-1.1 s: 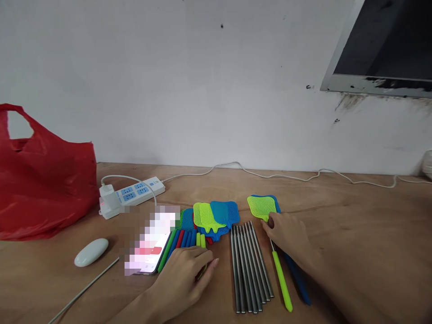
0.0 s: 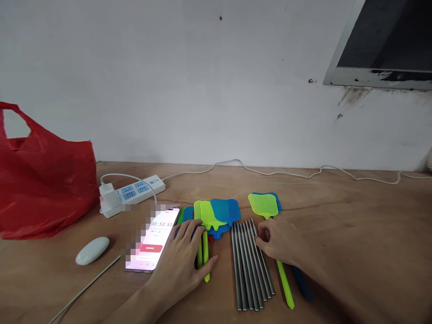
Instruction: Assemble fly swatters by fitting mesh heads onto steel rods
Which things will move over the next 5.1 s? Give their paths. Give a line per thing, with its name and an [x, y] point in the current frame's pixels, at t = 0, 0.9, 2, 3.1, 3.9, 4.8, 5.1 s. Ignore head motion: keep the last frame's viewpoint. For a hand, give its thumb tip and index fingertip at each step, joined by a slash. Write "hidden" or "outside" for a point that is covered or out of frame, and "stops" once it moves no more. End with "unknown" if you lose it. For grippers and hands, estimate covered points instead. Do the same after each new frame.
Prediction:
lime green handle grip: [205, 256] [216, 258] [212, 263] [211, 261] [209, 260] [277, 287] [289, 287]
steel rod: [264, 261] [269, 261] [248, 230] [246, 236] [238, 238] [266, 230] [268, 231]
lime green mesh swatter head: [206, 214] [206, 214] [206, 214] [206, 214] [206, 214] [213, 228] [216, 234]
left hand: [214, 254]/[209, 233] [220, 264]/[225, 262] [224, 259]/[217, 275] [223, 256]/[217, 273] [222, 254]/[217, 271] [212, 247]/[215, 233] [213, 249]/[215, 228]
right hand: [260, 238]/[265, 245] [259, 239]/[267, 246] [256, 215]/[252, 223] [248, 231]/[241, 234] [245, 228]/[240, 235] [261, 208]/[260, 223] [257, 209]/[261, 226]

